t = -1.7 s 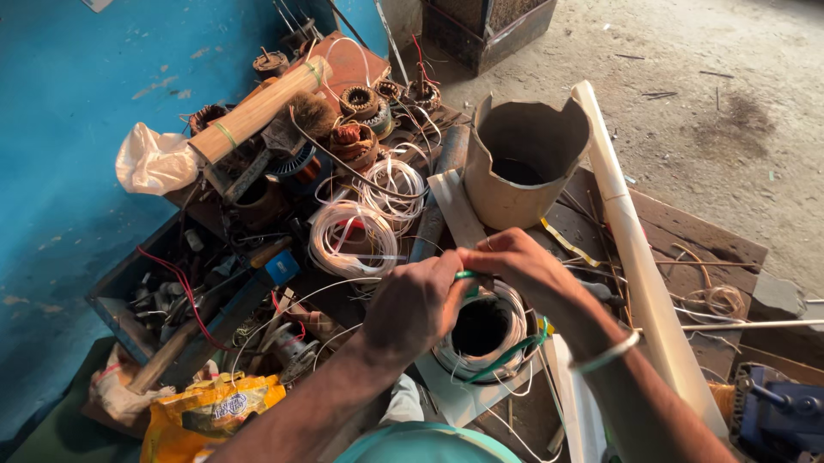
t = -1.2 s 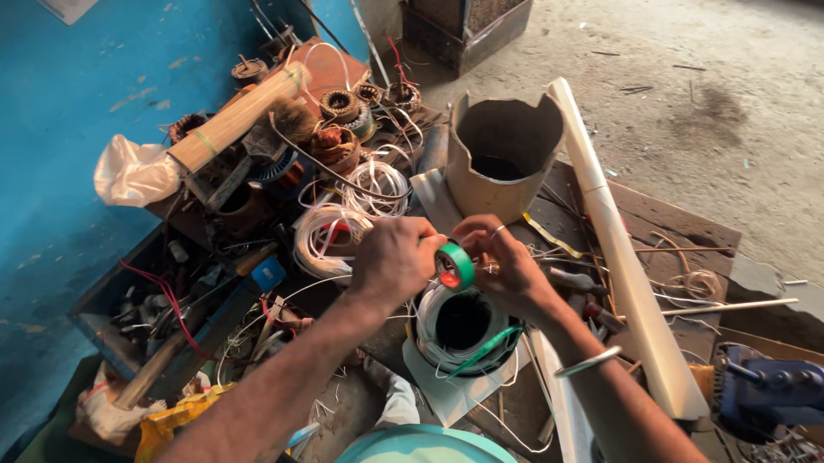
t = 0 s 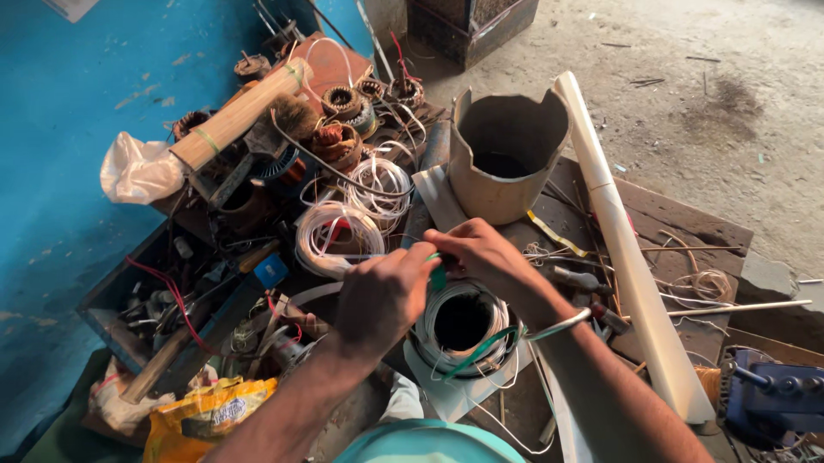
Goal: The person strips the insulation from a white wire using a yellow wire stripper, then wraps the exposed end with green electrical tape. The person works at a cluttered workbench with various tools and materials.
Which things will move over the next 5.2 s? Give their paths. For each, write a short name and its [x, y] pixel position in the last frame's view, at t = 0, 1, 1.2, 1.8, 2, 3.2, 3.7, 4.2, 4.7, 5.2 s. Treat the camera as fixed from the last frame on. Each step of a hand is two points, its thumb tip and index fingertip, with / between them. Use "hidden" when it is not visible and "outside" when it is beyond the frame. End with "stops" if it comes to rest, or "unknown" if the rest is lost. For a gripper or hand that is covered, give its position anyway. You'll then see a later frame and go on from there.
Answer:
green electrical tape roll: [438, 273] [445, 272] [446, 235] [445, 229] [447, 236] [454, 267] [477, 249] [448, 263] [459, 271] [473, 281]
white wire with green tape wrapping: hidden [433, 246] [422, 258] [425, 250] [426, 254] hidden [433, 266] [447, 266] [458, 265] [446, 261]
left hand: [435, 265]/[425, 255] [427, 245]/[425, 258] [423, 251]/[427, 266] [423, 251]/[424, 261] [426, 253]/[424, 260] [459, 242]/[444, 244] [435, 260]/[433, 259] [438, 271]/[446, 249] [460, 258]/[454, 250] [443, 251]/[436, 255]
right hand: [428, 237]/[443, 269] [452, 254]/[465, 246] [466, 253]/[471, 210] [435, 247]/[458, 230] [433, 245]/[440, 260] [446, 290]/[458, 277] [477, 265]/[463, 248] [429, 241]/[450, 241] [478, 227]/[475, 238] [486, 264]/[490, 251]

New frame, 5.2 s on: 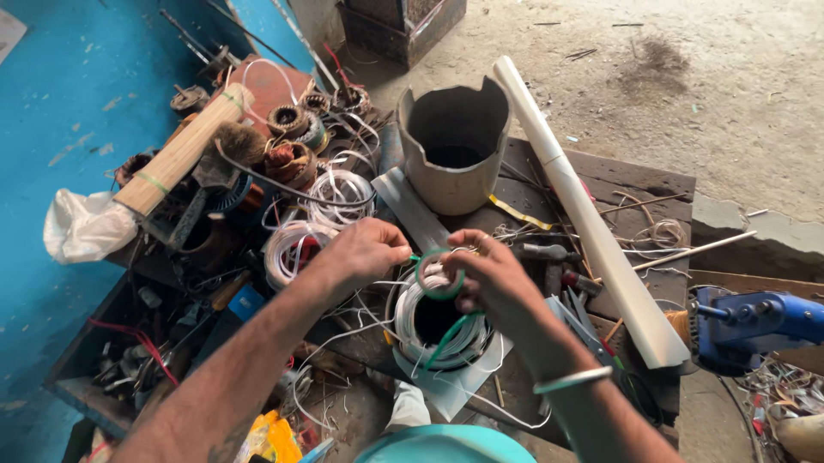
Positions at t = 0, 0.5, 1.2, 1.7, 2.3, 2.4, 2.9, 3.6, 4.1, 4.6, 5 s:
green electrical tape roll: [440, 274] [437, 245] [406, 274] [449, 253] [450, 254] [451, 255] [452, 256] [437, 273] [427, 285] [440, 239] [422, 252]
white wire with green tape wrapping: [413, 258] [420, 255] [392, 289] [411, 259] [417, 256] [417, 255] [422, 253] [401, 255] [387, 256] [416, 255] [427, 255]
left hand: [408, 250]/[403, 254] [413, 259]/[417, 236] [408, 246]/[403, 244] [418, 264]/[409, 255] [423, 249]/[419, 259] [430, 252]/[414, 244] [414, 247]/[411, 256] [422, 257]/[418, 259] [425, 260]/[410, 272] [414, 269]/[410, 257] [434, 247]/[421, 229]
right hand: [449, 256]/[453, 242] [423, 235]/[429, 232] [398, 283]/[429, 237] [438, 237]/[449, 239] [440, 224]/[444, 235] [438, 265]/[443, 266] [459, 247]/[465, 267] [403, 220]/[408, 237] [436, 266]/[433, 259] [433, 270]/[429, 254] [429, 268]/[430, 262]

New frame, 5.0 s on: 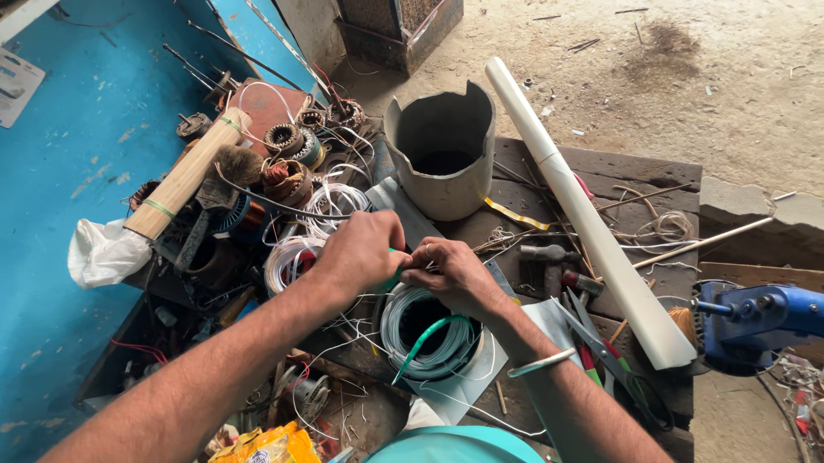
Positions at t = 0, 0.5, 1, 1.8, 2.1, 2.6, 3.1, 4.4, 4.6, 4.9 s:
green electrical tape roll: [397, 264] [377, 304] [395, 256] [374, 252] [379, 277] [371, 297] [382, 315] [405, 306] [396, 309] [372, 255]
white wire with green tape wrapping: [402, 266] [395, 278] [373, 273] [361, 292] [381, 285] [378, 280] [353, 288] hidden hidden [368, 294]
left hand: [408, 258]/[394, 241] [383, 286]/[382, 279] [376, 296]/[379, 292] [383, 278]/[381, 285] [385, 272]/[379, 261] [384, 274]/[378, 274] [375, 290]/[373, 301] [382, 291]/[388, 278] [380, 290]/[384, 283] [383, 285]/[377, 290]
right hand: [405, 279]/[407, 272] [403, 282]/[407, 275] [403, 288]/[400, 277] [406, 287]/[400, 285] [404, 291]/[398, 285] [399, 286]/[393, 276] [401, 292]/[395, 284] [403, 295]/[396, 285] [405, 293]/[397, 284] [395, 293]/[391, 287]

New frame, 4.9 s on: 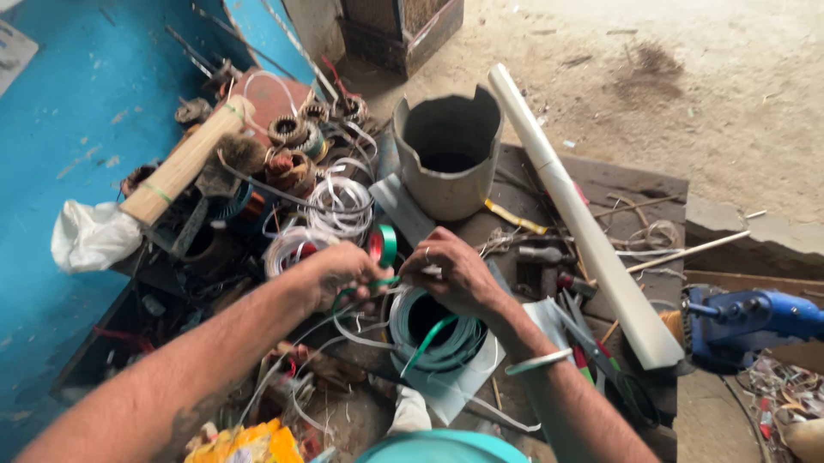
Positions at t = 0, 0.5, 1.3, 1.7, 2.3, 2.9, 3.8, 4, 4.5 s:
green electrical tape roll: [382, 246] [379, 268] [387, 281] [387, 284] [389, 288] [380, 304] [409, 310] [407, 306] [372, 249]
white wire with green tape wrapping: [379, 283] [395, 269] [362, 281] [383, 283] [362, 290] [395, 279] [389, 283] [391, 281] [395, 277]
left hand: [392, 276]/[386, 280] [397, 279]/[390, 272] [359, 304]/[361, 292] [371, 274]/[378, 262] [365, 310]/[368, 303] [392, 287]/[381, 276] [382, 278]/[388, 271] [395, 283]/[401, 271] [391, 261]/[385, 253]

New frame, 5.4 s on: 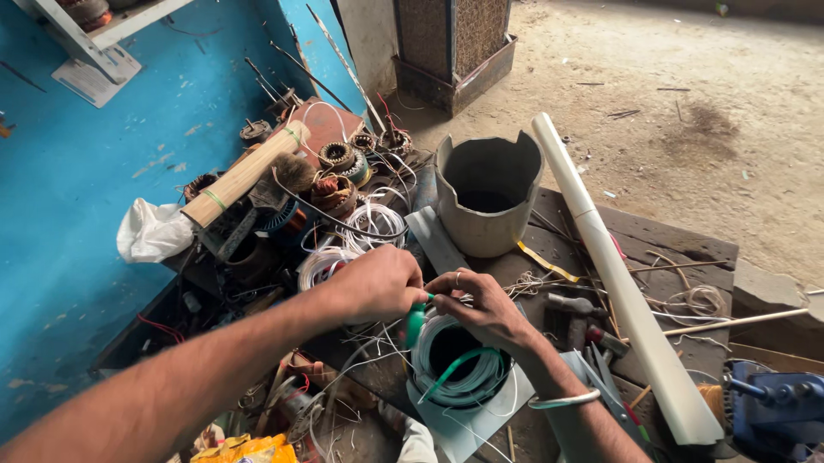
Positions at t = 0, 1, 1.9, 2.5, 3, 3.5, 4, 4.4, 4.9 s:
green electrical tape roll: [412, 327] [421, 333] [418, 295] [423, 341] [422, 347] [427, 321] [391, 270] [393, 293] [407, 344]
white wire with green tape wrapping: [427, 298] hidden [421, 310] [426, 308] [407, 313] [406, 315] [399, 311] [408, 322] [412, 314]
left hand: [422, 297]/[413, 294] [408, 319]/[411, 306] [423, 309]/[411, 300] [411, 311]/[406, 317] [408, 340]/[415, 332] [416, 319]/[413, 295] [415, 296]/[408, 301] [411, 313]/[402, 311] [403, 320]/[407, 324]
right hand: [438, 300]/[429, 294] [431, 316]/[426, 312] [435, 308]/[433, 306] [439, 305]/[436, 305] [432, 310]/[431, 312] [434, 304]/[428, 304] [428, 306]/[429, 304] [431, 316]/[430, 315] [424, 314]/[423, 312]

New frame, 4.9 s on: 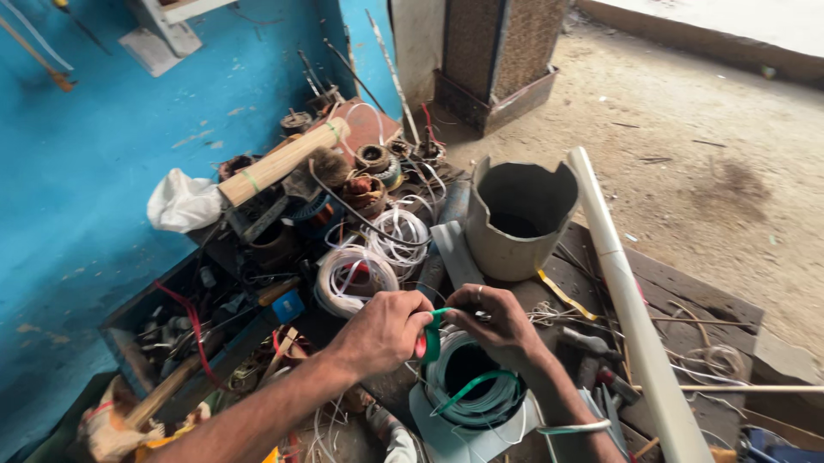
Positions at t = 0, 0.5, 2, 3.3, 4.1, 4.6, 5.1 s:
green electrical tape roll: [427, 341] [446, 289] [437, 349] [409, 275] [453, 331] [452, 320] [407, 296]
white wire with green tape wrapping: [436, 313] [429, 316] [442, 310] [434, 309] [432, 333] [432, 324] [436, 326]
left hand: [428, 316]/[430, 322] [446, 348]/[440, 337] [439, 309]/[437, 324] [439, 294]/[435, 302] [450, 321]/[446, 340] [465, 323]/[450, 304] [444, 308]/[434, 317]
right hand: [449, 315]/[447, 313] [453, 316]/[453, 316] [451, 311]/[444, 310] [457, 306]/[465, 315] [459, 318]/[456, 323] [459, 315]/[472, 326] [460, 316]/[466, 325]

